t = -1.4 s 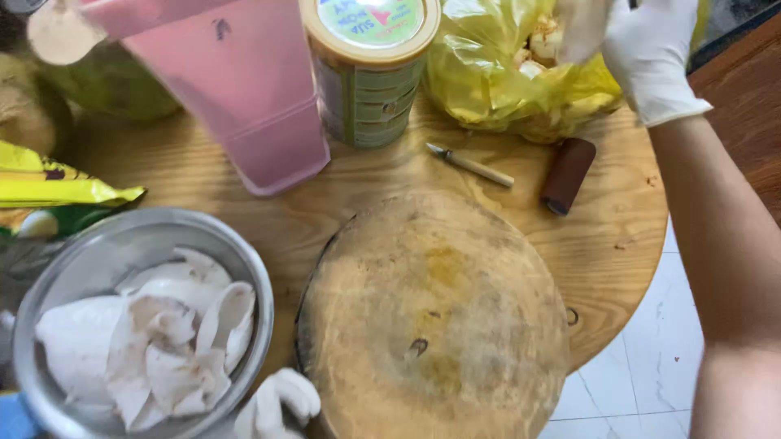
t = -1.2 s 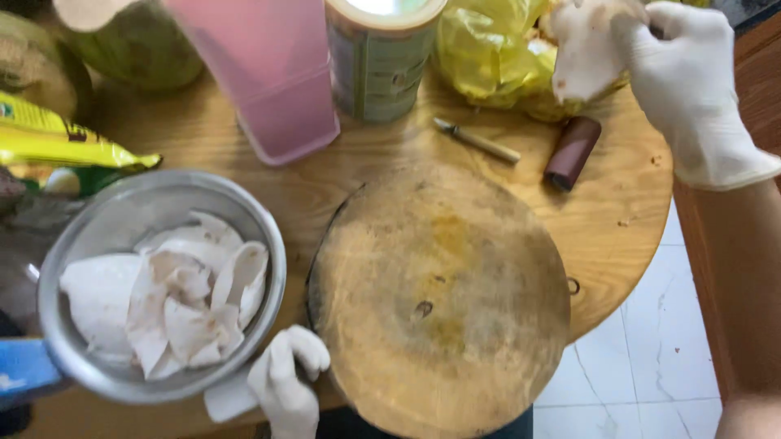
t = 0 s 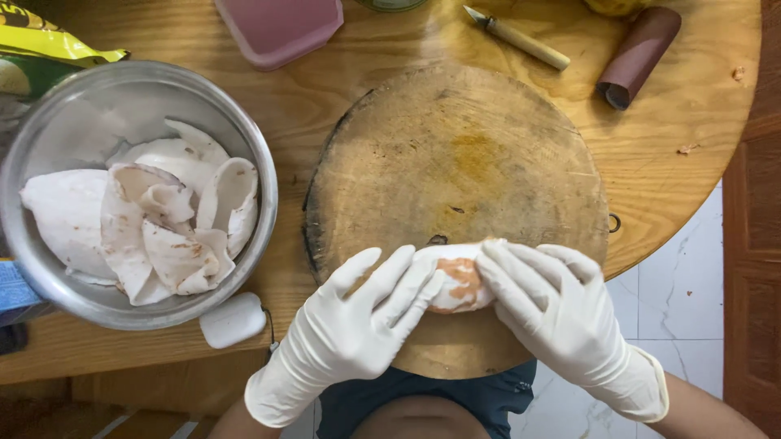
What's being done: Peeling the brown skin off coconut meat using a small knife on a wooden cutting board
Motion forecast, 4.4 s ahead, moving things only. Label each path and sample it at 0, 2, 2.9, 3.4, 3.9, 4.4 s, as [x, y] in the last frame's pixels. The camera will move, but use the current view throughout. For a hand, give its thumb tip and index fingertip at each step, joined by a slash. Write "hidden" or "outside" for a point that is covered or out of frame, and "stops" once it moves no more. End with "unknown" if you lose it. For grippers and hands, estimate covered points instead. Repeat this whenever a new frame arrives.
small wooden-handled knife: [519, 39] hidden [564, 299] [566, 261] [564, 245] [563, 243]
left hand: [407, 318]/[433, 281] [461, 324]/[491, 292] [489, 362]/[499, 289] [499, 357]/[496, 290] [496, 348]/[498, 292] [494, 341]/[499, 290]

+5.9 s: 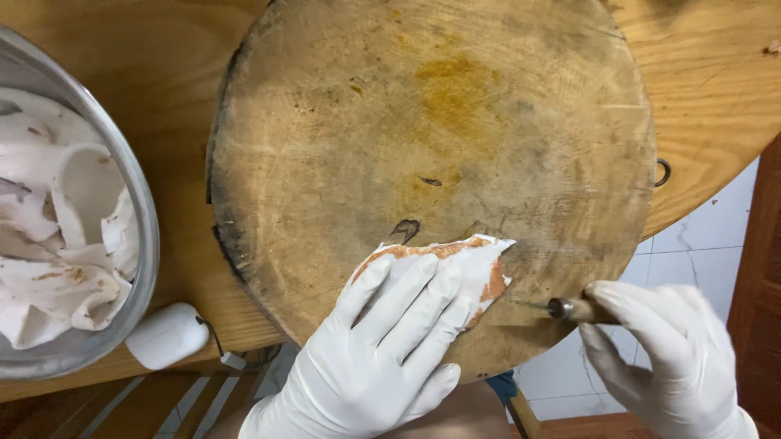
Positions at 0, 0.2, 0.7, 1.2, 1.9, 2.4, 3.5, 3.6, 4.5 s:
coconut meat piece with brown skin: [437, 273] [437, 268] [435, 272] [434, 269] [517, 289] [632, 305] [539, 288] [544, 287] [694, 328]
small wooden-handled knife: [580, 311] [586, 323] [580, 260] [592, 262] [621, 329] [650, 333] [614, 325] [622, 323] [719, 399]
left hand: [461, 371]/[464, 300] [461, 372]/[464, 299] [458, 365]/[465, 300] [448, 342]/[464, 294] [528, 293]/[535, 235] [640, 325]/[671, 295] [583, 364]/[591, 308] [577, 349]/[594, 307] [687, 390]/[724, 360]
right hand: [591, 317]/[605, 289] [588, 332]/[607, 313] [613, 247]/[596, 239] [612, 263]/[620, 224] [624, 334]/[617, 321] [648, 342]/[655, 331] [611, 330]/[613, 309] [599, 325]/[601, 305] [693, 371]/[667, 373]

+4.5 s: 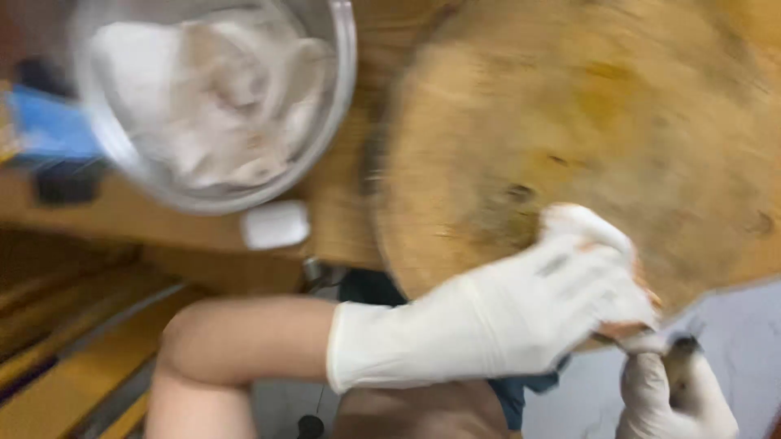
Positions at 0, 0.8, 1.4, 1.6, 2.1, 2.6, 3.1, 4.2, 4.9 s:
coconut meat piece with brown skin: [598, 262] [461, 240] [462, 235] stops
small wooden-handled knife: [679, 363] [562, 313] [552, 309] [553, 309] [550, 310] [544, 309] [543, 314] [539, 317] [536, 320]
left hand: [595, 316]/[625, 288] [476, 318]/[513, 261] [473, 299]/[514, 256] [476, 301]/[514, 258] [483, 292]/[512, 254] [475, 286]/[493, 267] [472, 285]/[492, 268] [475, 276]/[483, 269] [461, 284]/[479, 271]
right hand: [652, 339]/[631, 345] [561, 310]/[571, 299] [556, 302]/[558, 298] [552, 304]/[558, 297] [547, 307]/[558, 299] [541, 308]/[553, 298] [540, 310]/[551, 302] [539, 315]/[548, 304] [535, 318]/[544, 306]

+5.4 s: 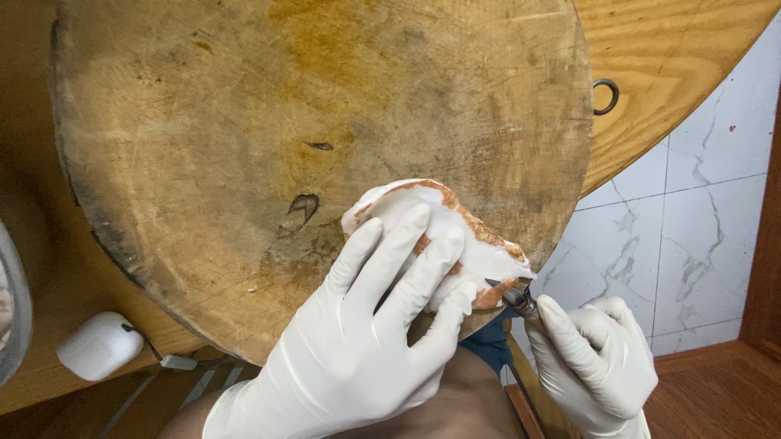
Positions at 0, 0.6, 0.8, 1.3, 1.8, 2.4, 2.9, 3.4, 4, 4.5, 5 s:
small wooden-handled knife: [535, 317] [534, 321] [530, 321] [528, 330] [528, 339] [527, 336] [526, 334] [542, 328] [532, 333] stops
left hand: [451, 312]/[457, 289] [439, 327]/[456, 290] [435, 330]/[456, 289] [432, 339]/[454, 286] [432, 339]/[455, 284] [431, 335]/[451, 282] [427, 331]/[449, 282] stops
right hand: [536, 307]/[543, 302] [537, 312]/[544, 308] [534, 311]/[539, 307] [533, 327]/[544, 316] [526, 340]/[546, 323] [528, 336]/[543, 322] [526, 336]/[542, 321] [539, 329]/[552, 313] [534, 335]/[550, 317] [533, 334]/[547, 318] [531, 334]/[542, 317]

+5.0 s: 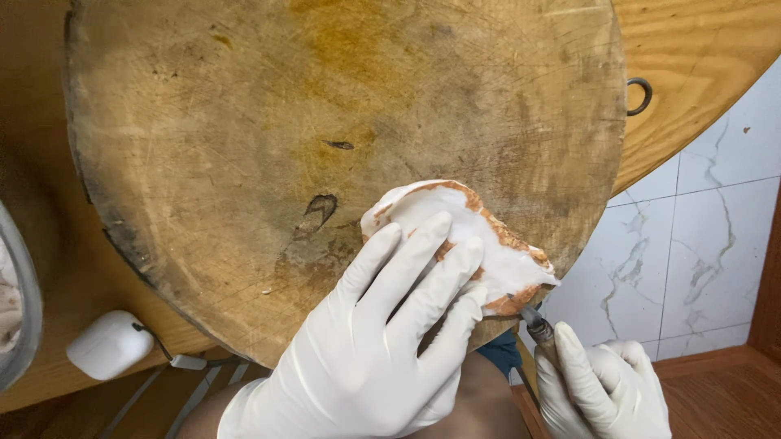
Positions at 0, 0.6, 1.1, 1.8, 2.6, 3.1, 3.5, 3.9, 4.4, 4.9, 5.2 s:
small wooden-handled knife: [545, 340] [544, 337] [543, 339] [539, 342] [532, 344] [528, 346] [520, 352] [513, 375] [492, 380] [438, 375] [434, 380]
small coconut skin sliver: hidden hidden hidden hidden hidden hidden hidden [491, 333] [437, 334] [389, 356] [360, 384]
left hand: [451, 342]/[471, 295] [450, 343]/[472, 293] [447, 342]/[471, 294] [454, 343]/[475, 291] [449, 345]/[478, 288] [445, 345]/[474, 288] [439, 344]/[468, 291] [435, 356]/[465, 299] outside/[315, 409] [294, 423]/[315, 396] outside/[311, 428]
right hand: [548, 342]/[563, 326] [549, 329]/[560, 327] [548, 330]/[559, 328] [546, 338]/[558, 329] [544, 341]/[552, 328] [536, 344]/[547, 332] [528, 353]/[539, 338] [518, 360]/[523, 356] [517, 368]/[474, 371] [466, 348]/[413, 369] [464, 359]/[409, 374]

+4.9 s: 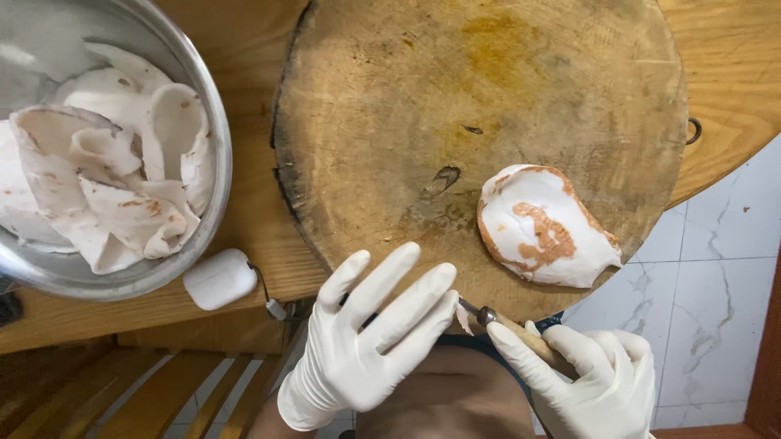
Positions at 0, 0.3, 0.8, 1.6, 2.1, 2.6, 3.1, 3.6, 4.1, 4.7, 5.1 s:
coconut meat piece with brown skin: [544, 228] [544, 228] [544, 228] [544, 228] [551, 223] [547, 226] [550, 228] [565, 210] [556, 273] [562, 267] [561, 263]
small wooden-handled knife: [512, 333] [509, 336] [611, 318] [658, 303] [706, 264] [606, 321] [620, 327] [646, 328] [649, 326] [645, 320] [627, 307]
small coconut skin sliver: [464, 318] [454, 325] [386, 205] [385, 167] [384, 148] stops
left hand: [438, 317]/[455, 300] [441, 333]/[447, 326] [409, 183]/[394, 163] [500, 202]/[498, 135] [636, 320]/[630, 250] [562, 284]/[571, 250] [555, 277]/[583, 248] [600, 245]/[627, 220] [622, 292]/[590, 272] [640, 316]/[606, 261] [587, 311]/[613, 276]
right hand: [536, 316]/[494, 323] [532, 325]/[493, 325] [603, 317]/[629, 296] [652, 306]/[682, 286] [727, 274]/[711, 247] [609, 327]/[630, 319] [616, 334]/[636, 324] [639, 339]/[665, 324] [645, 343]/[671, 325] [635, 329]/[660, 317] [620, 305]/[643, 301]

